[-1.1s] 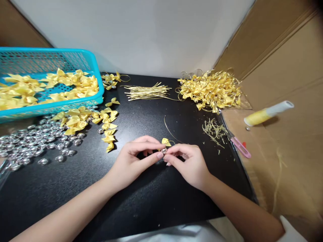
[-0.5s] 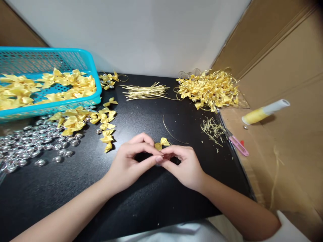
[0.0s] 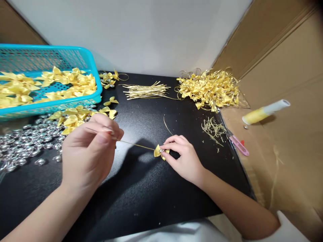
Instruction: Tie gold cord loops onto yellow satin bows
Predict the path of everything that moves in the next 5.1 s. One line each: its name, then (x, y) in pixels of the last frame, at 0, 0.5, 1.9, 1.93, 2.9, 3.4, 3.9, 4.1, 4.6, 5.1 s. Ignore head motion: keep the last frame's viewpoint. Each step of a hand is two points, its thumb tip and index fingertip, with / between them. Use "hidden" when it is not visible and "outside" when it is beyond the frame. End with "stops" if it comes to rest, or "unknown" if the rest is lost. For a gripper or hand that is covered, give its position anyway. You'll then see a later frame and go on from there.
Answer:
yellow satin bow: (160, 152) (158, 147) (161, 152) (161, 152) (164, 148) (164, 146) stops
gold cord with needle: (136, 145) hidden hidden hidden (166, 142) (166, 155) stops
left hand: (113, 134)/(112, 136) (165, 160)/(166, 157) (159, 145)/(161, 146) (159, 145)/(161, 146) (164, 146)/(160, 148) (163, 147)/(161, 149) stops
right hand: (163, 152)/(159, 151) (160, 161)/(158, 162) (170, 154)/(178, 165) (169, 154)/(178, 166) (172, 143)/(171, 154) (170, 150)/(173, 162) (169, 153)/(176, 167) stops

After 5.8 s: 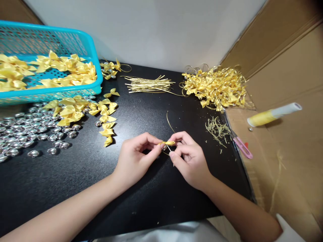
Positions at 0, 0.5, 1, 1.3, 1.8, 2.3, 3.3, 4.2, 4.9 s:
left hand: (163, 147)/(162, 148) (163, 148)/(163, 150) (162, 149)/(161, 152) (163, 150)/(162, 153) (162, 151)/(162, 154) (162, 150)/(161, 153) (161, 150)/(160, 154) (161, 152)/(163, 155) (159, 151)/(163, 156)
right hand: (171, 153)/(178, 167) (171, 153)/(176, 166) (171, 155)/(175, 167) (172, 154)/(175, 166) (171, 157)/(177, 168) (171, 157)/(178, 169) (171, 158)/(178, 170) (171, 154)/(174, 166) (170, 155)/(171, 164)

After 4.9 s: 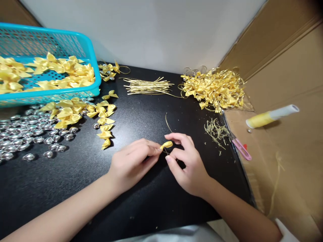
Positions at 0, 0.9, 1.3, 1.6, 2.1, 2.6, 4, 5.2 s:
left hand: (158, 154)/(162, 159) (158, 153)/(160, 156) (161, 154)/(162, 158) (158, 153)/(161, 156) (158, 150)/(160, 152) (158, 150)/(159, 153) (158, 150)/(159, 152) (160, 151)/(162, 156)
right hand: (169, 157)/(170, 167) (169, 157)/(177, 170) (169, 158)/(175, 172) (169, 155)/(173, 168) (172, 155)/(177, 167) (172, 155)/(178, 167) (171, 155)/(176, 167) (170, 154)/(170, 165)

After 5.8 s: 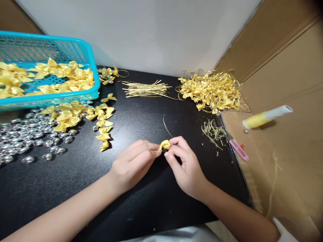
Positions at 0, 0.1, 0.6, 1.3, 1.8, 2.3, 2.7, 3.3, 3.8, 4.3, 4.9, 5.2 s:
yellow satin bow: (165, 145) (163, 143) (161, 143) (163, 149) (163, 147) (165, 154) (162, 152) (160, 151) (158, 146) (158, 148) (161, 151) (157, 155)
small silver bell: hidden hidden hidden hidden hidden hidden (160, 155) (159, 156) (156, 150) (156, 149) (158, 148) (153, 155)
gold cord with needle: hidden hidden (165, 160) (164, 165) (161, 163) (171, 150) (187, 139) (167, 154) (172, 155) (176, 155) (182, 142) (179, 145)
left hand: (157, 154)/(160, 159) (156, 152)/(160, 156) (155, 150)/(157, 153) (157, 153)/(160, 158) (157, 152)/(160, 157) (158, 153)/(160, 159) (156, 152)/(156, 156) (162, 150)/(163, 151) (157, 144)/(161, 139) (161, 152)/(160, 146) (159, 152)/(164, 137) (165, 160)/(164, 151)
right hand: (168, 153)/(169, 164) (168, 152)/(169, 163) (165, 152)/(161, 156) (164, 154)/(161, 162) (167, 151)/(166, 149) (176, 143)/(175, 148) (229, 120)/(225, 122) (171, 151)/(171, 149) (166, 155)/(161, 154) (192, 133)/(190, 133) (208, 122)/(208, 120) (210, 125)/(208, 124)

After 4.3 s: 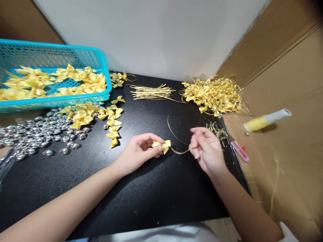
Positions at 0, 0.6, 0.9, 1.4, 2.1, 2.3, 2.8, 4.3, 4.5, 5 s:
yellow satin bow: (163, 146) (166, 149) (162, 153) (162, 151) (162, 145) (162, 145) (160, 143) (158, 151) (158, 153) (160, 154)
small silver bell: (161, 147) (163, 147) (158, 152) (159, 150) (158, 144) (160, 144) (163, 146) hidden hidden (158, 156)
gold cord with needle: (180, 153) (186, 141) (182, 144) (184, 143) (178, 139) (170, 146) (171, 147) (178, 146) stops
left hand: (166, 150)/(164, 145) (164, 150)/(168, 136) (169, 157)/(168, 149) (170, 159)/(168, 150) (165, 149)/(158, 143) (166, 149)/(160, 144) (164, 149)/(162, 146) (164, 148)/(162, 152) (165, 152)/(163, 157) (165, 163)/(165, 154)
right hand: (195, 132)/(193, 133) (209, 122)/(210, 121) (211, 125)/(210, 124) (217, 120)/(215, 123) (195, 130)/(194, 132) (176, 146)/(173, 149) (173, 144)/(171, 147) (203, 122)/(204, 127) (202, 122)/(203, 127) (200, 123)/(201, 126)

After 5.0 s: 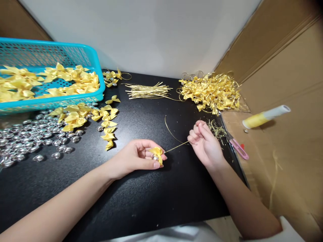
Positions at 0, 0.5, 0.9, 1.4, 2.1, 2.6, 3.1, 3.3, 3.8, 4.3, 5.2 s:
yellow satin bow: (157, 155) (158, 154) (160, 150) (163, 147) (158, 150) (158, 150) (159, 149) (159, 150) (155, 152) (171, 178) (166, 154)
small silver bell: (155, 157) (156, 154) (158, 151) (159, 148) (157, 150) (155, 151) (156, 147) (156, 147) hidden hidden hidden
gold cord with needle: (177, 147) (176, 148) (167, 158) (171, 155) hidden hidden hidden hidden (174, 146) (179, 152) (157, 130)
left hand: (163, 164)/(162, 155) (162, 150)/(163, 151) (163, 150)/(160, 142) (159, 151)/(162, 148) (160, 146)/(159, 149) (154, 153)/(162, 152) (159, 151)/(161, 141) (162, 151)/(164, 149) (159, 150)/(159, 153) (167, 178)/(180, 176) (166, 167)/(167, 151)
right hand: (198, 122)/(199, 125) (197, 123)/(197, 127) (173, 147)/(170, 154) (173, 150)/(169, 155) (169, 159)/(163, 163) (171, 152)/(168, 158) (172, 154)/(169, 161) (170, 157)/(166, 162) (198, 121)/(199, 126) (194, 115)/(196, 119) (151, 108)/(154, 109)

